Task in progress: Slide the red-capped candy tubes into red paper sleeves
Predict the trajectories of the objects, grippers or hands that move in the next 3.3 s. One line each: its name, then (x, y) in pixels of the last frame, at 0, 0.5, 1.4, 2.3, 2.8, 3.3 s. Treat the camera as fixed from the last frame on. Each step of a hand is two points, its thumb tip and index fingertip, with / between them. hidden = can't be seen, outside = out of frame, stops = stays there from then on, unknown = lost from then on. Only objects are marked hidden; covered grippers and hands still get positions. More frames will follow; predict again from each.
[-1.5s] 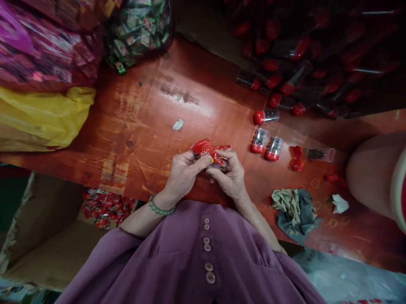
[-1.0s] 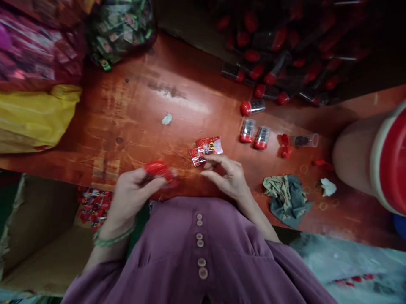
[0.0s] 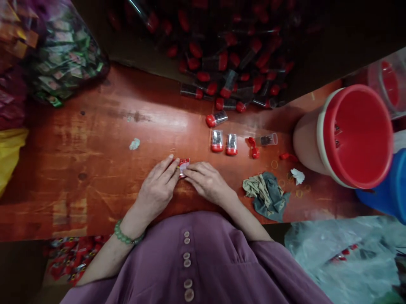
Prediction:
red-capped candy tube: (217, 141) (216, 141) (204, 181) (195, 178) (190, 176) (170, 174)
red printed sleeve: hidden (178, 168) (175, 173) (178, 179) (178, 171) (145, 169)
left hand: (174, 178)/(183, 170) (173, 175)/(176, 179) (174, 179)/(179, 182) (181, 187)/(190, 178) (185, 187)/(185, 170) (158, 167)/(163, 160)
right hand: (188, 177)/(182, 172) (211, 143)/(212, 130) (202, 172)/(201, 171) (194, 169)/(198, 176) (190, 165)/(193, 173) (172, 184)/(170, 169)

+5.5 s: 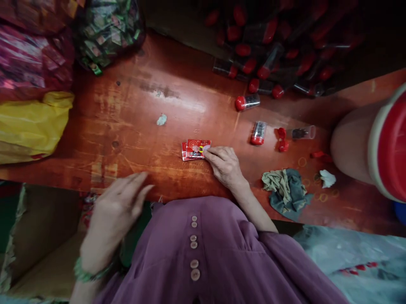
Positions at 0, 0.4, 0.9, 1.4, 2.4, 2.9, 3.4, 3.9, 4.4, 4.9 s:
red-capped candy tube: (258, 133) (258, 133) (249, 138) (241, 140) (228, 143) (213, 154) (216, 153) (210, 159) (209, 160) (212, 157)
red printed sleeve: hidden hidden (198, 151) (198, 148) (193, 151) (191, 154) (193, 157) (196, 160) (191, 162) (191, 155)
stack of flat red sleeves: (196, 149) (207, 147) (199, 144) (195, 142) stops
right hand: (208, 157)/(200, 154) (217, 156)/(212, 148) (240, 137)/(248, 126) (235, 141)/(246, 131) (223, 143)/(226, 139) (209, 158)/(209, 152) (211, 158)/(211, 151) (206, 164)/(203, 159) (202, 167)/(196, 157) (207, 159)/(204, 149)

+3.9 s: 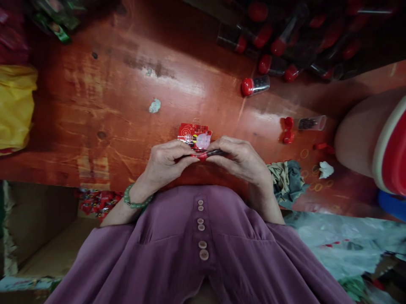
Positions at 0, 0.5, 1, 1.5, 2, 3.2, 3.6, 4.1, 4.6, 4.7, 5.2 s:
red-capped candy tube: (212, 154) (211, 155) (214, 153) (208, 155) (205, 154) (201, 143) (196, 145) (146, 189) hidden hidden hidden
red printed sleeve: (196, 155) (191, 158) (191, 150) (188, 148) (187, 142) (188, 136) (189, 140) (142, 187) hidden hidden hidden
left hand: (200, 159)/(201, 157) (202, 157)/(200, 157) (203, 157)/(202, 157) (204, 153)/(200, 152) (203, 151)/(201, 150) (200, 140)/(200, 147) (203, 151)/(204, 148) (157, 195)/(160, 185) (148, 184)/(149, 173) (172, 174)/(172, 162) (191, 147)/(204, 143)
right hand: (208, 160)/(204, 154) (204, 164)/(197, 152) (209, 155)/(206, 142) (204, 160)/(202, 144) (208, 162)/(202, 141) (204, 150)/(210, 141) (199, 157)/(208, 148) (189, 175)/(192, 163) (202, 149)/(195, 145) (205, 149)/(195, 146) (254, 95)/(247, 92)

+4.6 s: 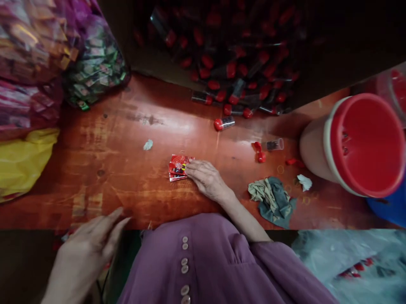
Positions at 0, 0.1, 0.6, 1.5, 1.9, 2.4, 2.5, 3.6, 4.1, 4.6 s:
red-capped candy tube: (224, 123) (224, 123) (226, 123) (215, 135) stops
red-capped candy tube: hidden hidden hidden (230, 133) (228, 158) (216, 187) (213, 185) (208, 186) (196, 175) (191, 172)
red printed sleeve: hidden hidden hidden (190, 164) (191, 168) (193, 172) (192, 175) (190, 182) (178, 165) (171, 161)
stack of flat red sleeves: (181, 167) (182, 167) (187, 164) (192, 163) (188, 162) stops
left hand: (140, 214)/(141, 203) (162, 201)/(163, 189) (180, 175)/(190, 170) (192, 171)/(191, 174) (193, 168)/(193, 170) (192, 179)/(196, 179) (192, 182)/(197, 182) (198, 188)/(200, 185) (183, 172)/(189, 170) (182, 166)/(184, 165)
right hand: (189, 175)/(183, 173) (191, 175)/(183, 173) (222, 131)/(217, 129) (237, 126)/(233, 119) (230, 155)/(223, 146) (213, 180)/(200, 171) (211, 179)/(199, 175) (203, 178)/(198, 178) (194, 177)/(189, 167) (191, 179)/(188, 165)

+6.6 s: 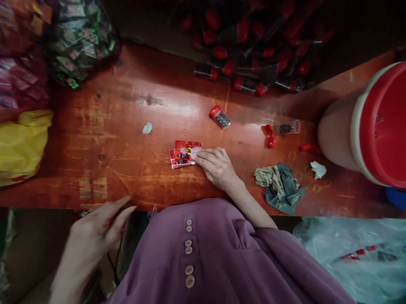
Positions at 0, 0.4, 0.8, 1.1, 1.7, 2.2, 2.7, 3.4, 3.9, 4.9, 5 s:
red-capped candy tube: (220, 117) (220, 117) (220, 115) (220, 123) (212, 165) (211, 169) (210, 168) (203, 170) (189, 165) (180, 157) (178, 154)
red printed sleeve: hidden hidden hidden (188, 155) (187, 153) (184, 157) (186, 163) (188, 169) (168, 158) (162, 145) (158, 139)
left hand: (146, 203)/(149, 193) (190, 164)/(196, 147) (188, 164)/(194, 158) (186, 162)/(191, 158) (182, 158)/(185, 159) (184, 164)/(189, 165) (187, 169)/(191, 168) (194, 176)/(198, 171) (177, 170)/(182, 165) (171, 149)/(175, 153) (168, 148)/(174, 150)
right hand: (201, 162)/(191, 159) (204, 158)/(195, 156) (216, 120)/(220, 106) (215, 127)/(216, 112) (212, 160)/(202, 153) (208, 162)/(195, 156) (205, 161)/(196, 160) (196, 164)/(190, 165) (186, 172)/(180, 159) (185, 169)/(180, 155) (183, 168)/(180, 154)

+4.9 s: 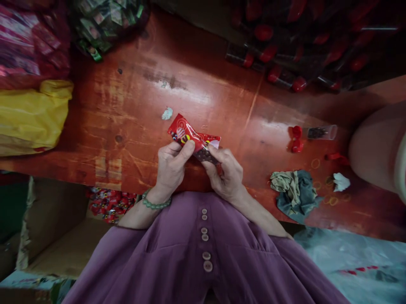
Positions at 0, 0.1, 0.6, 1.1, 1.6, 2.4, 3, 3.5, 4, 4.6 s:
red-capped candy tube: (202, 150) (201, 146) (209, 144) (201, 146) (202, 144) (205, 145) (198, 166) (175, 181) hidden hidden
red printed sleeve: (185, 134) (183, 127) (189, 127) (176, 133) (178, 127) (189, 131) (190, 159) (172, 178) hidden hidden
stack of flat red sleeves: (210, 141) (210, 141) (210, 141) (210, 141) (210, 141) (210, 141) (210, 141) (210, 141) (202, 152) (208, 149)
left hand: (196, 141)/(197, 145) (195, 139)/(197, 142) (203, 136)/(203, 136) (203, 132)/(203, 132) (194, 132)/(201, 128) (202, 143)/(204, 145) (195, 169)/(201, 165) (177, 193)/(183, 182) unknown
right hand: (205, 163)/(204, 148) (204, 162)/(204, 147) (210, 152)/(211, 137) (202, 156)/(201, 142) (202, 155)/(201, 139) (204, 156)/(203, 137) (198, 177)/(205, 162) (178, 199)/(187, 186) (214, 157)/(212, 145) (209, 159)/(203, 153)

